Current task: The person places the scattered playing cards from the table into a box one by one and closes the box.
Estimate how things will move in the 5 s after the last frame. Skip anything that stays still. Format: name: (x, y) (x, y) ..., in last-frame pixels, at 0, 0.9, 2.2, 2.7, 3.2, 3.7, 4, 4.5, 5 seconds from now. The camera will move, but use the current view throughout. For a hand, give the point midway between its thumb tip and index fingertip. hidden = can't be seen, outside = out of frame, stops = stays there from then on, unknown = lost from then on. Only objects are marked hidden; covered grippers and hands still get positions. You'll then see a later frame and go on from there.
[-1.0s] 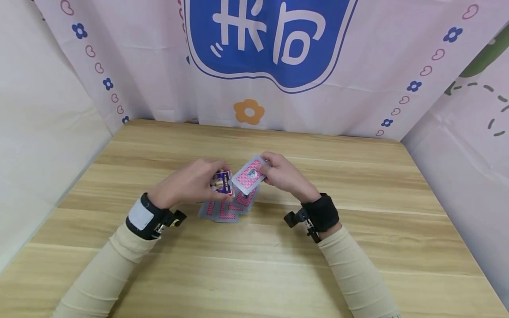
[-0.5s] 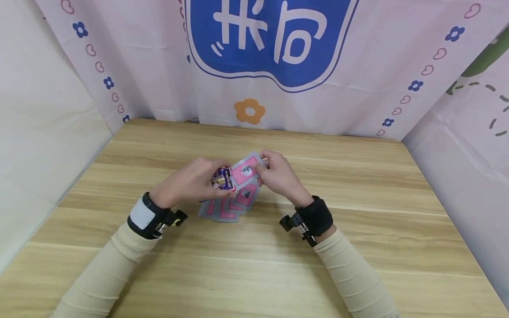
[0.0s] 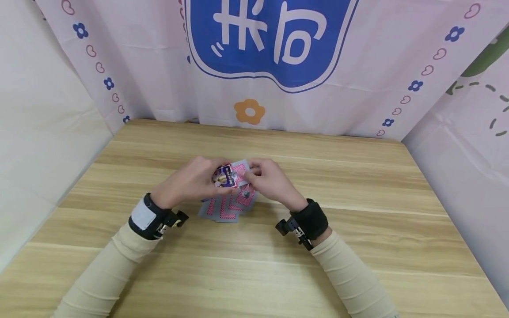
pink-backed playing card: (247, 194) (247, 194) (247, 193) (251, 192) (252, 174) (249, 167) (245, 167) (246, 165) (239, 169)
right hand: (236, 172) (232, 180) (246, 192) (250, 195) (249, 166) (247, 161) (245, 163) (244, 162) (240, 166)

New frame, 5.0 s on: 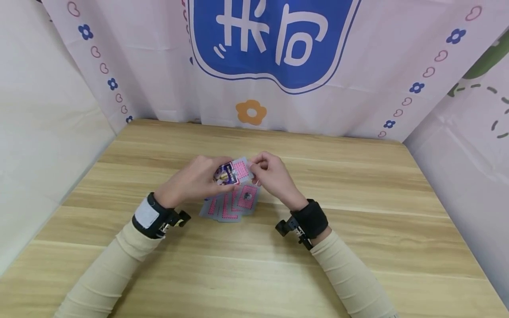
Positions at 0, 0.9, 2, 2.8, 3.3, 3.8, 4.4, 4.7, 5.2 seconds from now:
pink-backed playing card: (247, 197) (247, 197) (250, 196) (252, 172) (248, 172) (241, 169) (240, 172) (240, 173) (238, 177)
right hand: (241, 167) (235, 176) (249, 194) (248, 166) (244, 165) (240, 164) (240, 171) (237, 173) (233, 178)

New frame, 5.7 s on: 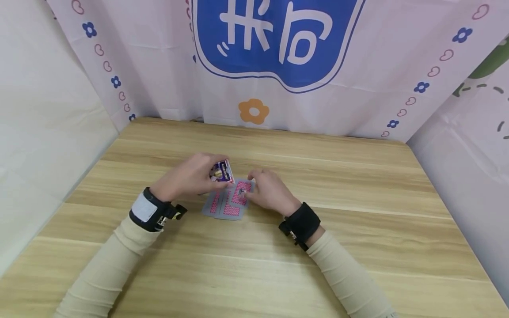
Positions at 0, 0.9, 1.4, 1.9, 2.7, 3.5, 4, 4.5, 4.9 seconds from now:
purple playing card box: (220, 172) (222, 176) (226, 180) (226, 178) (227, 176) (229, 179) (209, 188) (200, 190) (198, 189)
pink-backed playing card: (242, 193) (257, 183) (252, 172) (247, 171) (240, 174) (240, 176) hidden hidden hidden
pink-backed playing card: (233, 206) (233, 206) (233, 206) (233, 206) (233, 206) (233, 206) (233, 206) (237, 200) (238, 186)
left hand: (224, 174) (224, 177) (232, 183) (231, 181) (231, 177) (234, 182) (216, 187) (207, 188) (205, 188)
right hand: (239, 187) (248, 183) (245, 172) (237, 172) (240, 172) (234, 177) (234, 187) (234, 198) (231, 185)

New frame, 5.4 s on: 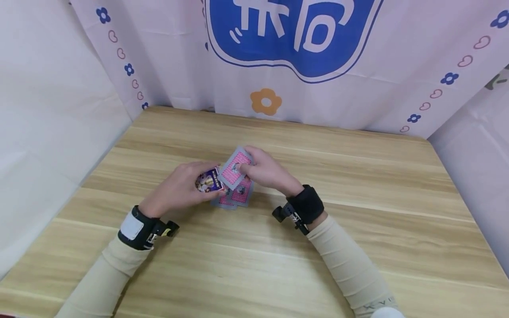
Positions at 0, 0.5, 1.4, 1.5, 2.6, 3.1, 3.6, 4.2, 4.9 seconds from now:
purple playing card box: (208, 182) (209, 179) (209, 178) (210, 179) (212, 161) (213, 161) (214, 163) (218, 167) (219, 162)
pink-backed playing card: (236, 167) (228, 168) (222, 171) (223, 171) hidden hidden hidden hidden hidden
pink-backed playing card: (241, 193) (241, 193) (241, 193) (241, 193) (243, 190) (247, 190) (249, 160) (242, 154) (236, 157)
left hand: (216, 180) (219, 176) (215, 176) (216, 177) (217, 162) (217, 163) (219, 166) (226, 169) (224, 163)
right hand: (230, 163) (222, 166) (220, 173) (220, 174) (235, 184) (242, 186) (242, 153) (240, 146) (236, 151)

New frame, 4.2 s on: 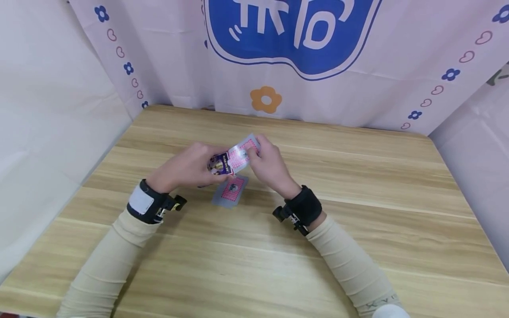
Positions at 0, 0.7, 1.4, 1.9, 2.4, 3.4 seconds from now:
pink-backed playing card: (243, 153) (236, 155) (233, 162) hidden hidden hidden
pink-backed playing card: (233, 187) (233, 187) (233, 187) (233, 188) (235, 188) (246, 156)
right hand: (240, 145) (236, 150) (228, 164) (231, 180) (232, 187) (240, 152)

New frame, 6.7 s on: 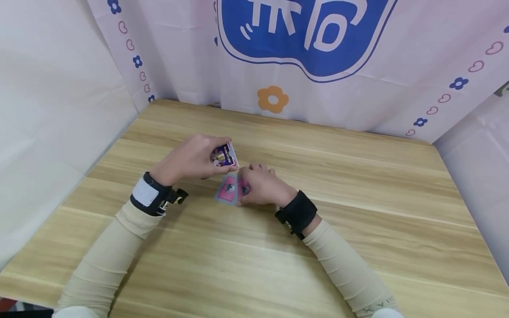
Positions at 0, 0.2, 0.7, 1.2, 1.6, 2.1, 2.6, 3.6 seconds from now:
pink-backed playing card: (245, 188) (247, 189) (253, 189) (255, 164) (254, 155) (244, 155) (241, 159) hidden
left hand: (227, 157) (227, 158) (227, 159) (228, 162) (234, 166) (232, 162) (233, 162) (228, 158)
right hand: (231, 190) (236, 190) (242, 182) (246, 156) (248, 148) (242, 147) (235, 156) (235, 157)

